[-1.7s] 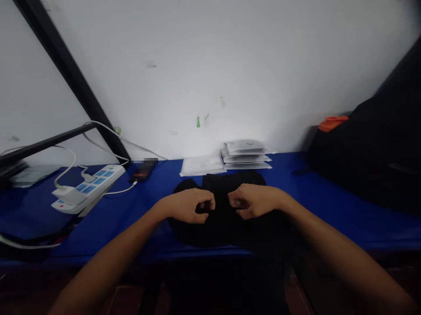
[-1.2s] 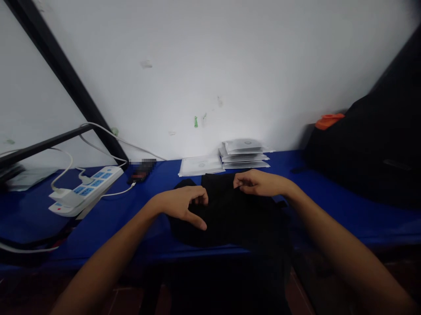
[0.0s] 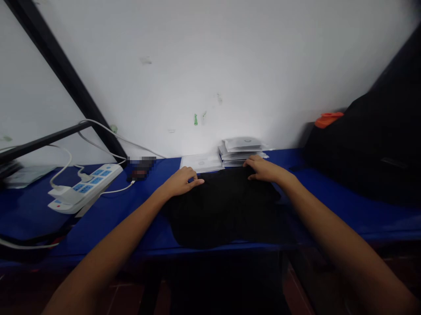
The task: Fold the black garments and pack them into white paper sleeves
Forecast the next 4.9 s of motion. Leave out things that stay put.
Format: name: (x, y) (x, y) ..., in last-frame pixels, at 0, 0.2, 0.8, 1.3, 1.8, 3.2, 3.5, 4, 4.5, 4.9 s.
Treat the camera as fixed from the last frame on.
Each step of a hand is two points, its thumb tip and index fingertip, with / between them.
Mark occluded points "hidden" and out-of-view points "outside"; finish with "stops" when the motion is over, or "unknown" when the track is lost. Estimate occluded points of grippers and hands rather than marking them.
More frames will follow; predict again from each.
black garment: (225, 187) (225, 187) (224, 187) (220, 188) (216, 183) (207, 178) (214, 178) (217, 178) (216, 178) (194, 171)
left hand: (204, 182)/(197, 184) (202, 182)/(199, 176) (202, 195)/(203, 190) (180, 187)/(179, 179) (180, 173)/(180, 171) (169, 167)/(161, 162) (189, 166)/(186, 154) (193, 175)/(190, 160) (192, 172)/(181, 183) (180, 165)/(175, 161)
right hand: (250, 177)/(244, 169) (248, 169)/(244, 169) (253, 169)/(262, 176) (248, 182)/(243, 172) (248, 180)/(244, 171) (244, 168)/(248, 174) (243, 171)/(245, 173) stops

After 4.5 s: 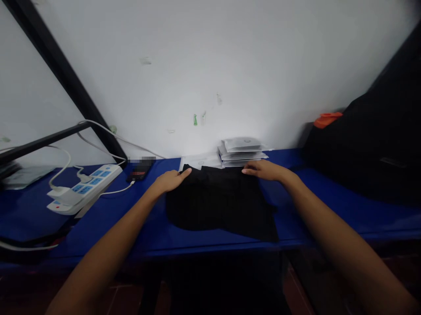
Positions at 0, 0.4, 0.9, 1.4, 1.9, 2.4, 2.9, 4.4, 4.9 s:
black garment: (216, 179) (194, 172) (210, 179) (217, 185) (217, 188) (219, 191) (220, 191) hidden (222, 188)
white paper sleeve: (201, 161) (201, 161) (201, 161) (201, 161) (201, 161) (201, 163) (197, 160) (211, 178) (216, 179)
left hand: (192, 172)/(181, 183) (180, 165)/(175, 161) (207, 191)/(210, 185) (211, 189)/(214, 185) (190, 171)/(190, 170) (186, 172)/(190, 172) (182, 170)/(184, 166) (211, 209)/(229, 177) (210, 197)/(215, 188)
right hand: (243, 171)/(246, 173) (243, 172)/(246, 173) (242, 175)/(245, 174) (222, 203)/(212, 173) (234, 192)/(215, 186) (230, 200)/(208, 186) (233, 195)/(210, 187) (220, 190)/(214, 184) (215, 195)/(218, 181)

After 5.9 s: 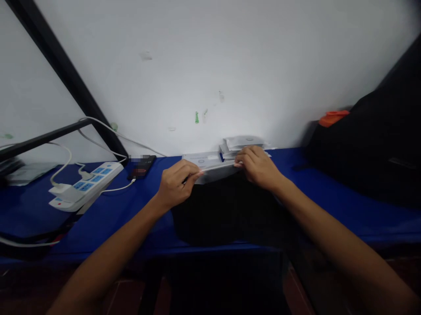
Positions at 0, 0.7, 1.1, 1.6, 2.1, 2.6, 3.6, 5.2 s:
black garment: (228, 210) (228, 210) (228, 210) (227, 208) (226, 203) (222, 197) (216, 195) (216, 187)
white paper sleeve: (218, 171) (219, 160) (240, 138) (245, 135) stops
left hand: (202, 173)/(201, 175) (202, 176)/(200, 169) (217, 212)/(217, 202) (205, 246)/(207, 213) (190, 206)/(188, 208) (203, 184)/(201, 179) (181, 183)/(180, 184) (202, 177)/(205, 175)
right hand: (237, 164)/(233, 165) (239, 166)/(229, 155) (248, 147)/(243, 138) (258, 224)/(244, 195) (274, 208)/(266, 208) (247, 174)/(239, 168) (252, 200)/(246, 194) (228, 189)/(230, 190)

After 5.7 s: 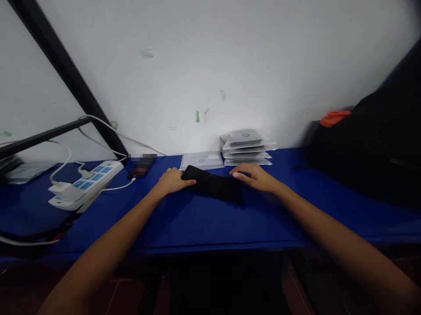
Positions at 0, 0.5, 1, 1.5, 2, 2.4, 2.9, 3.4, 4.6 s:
black garment: (212, 186) (205, 186) (214, 186) (221, 193) (219, 190) (220, 192) (218, 196) (224, 198) hidden
white paper sleeve: (202, 160) (202, 160) (202, 160) (201, 161) (203, 163) (206, 170) (214, 175) (224, 181) (228, 176)
left hand: (195, 180)/(182, 180) (197, 201)/(201, 188) (214, 187)/(213, 180) (188, 169)/(193, 166) (199, 179)/(207, 169) (199, 191)/(218, 181) (206, 203)/(225, 175) (219, 212)/(233, 183) (215, 187)/(216, 189)
right hand: (234, 175)/(230, 176) (233, 180)/(231, 180) (226, 193)/(215, 180) (235, 203)/(221, 189) (238, 196)/(213, 185) (232, 196)/(211, 184) (222, 195)/(209, 184) (219, 204)/(216, 195) (221, 186)/(218, 186)

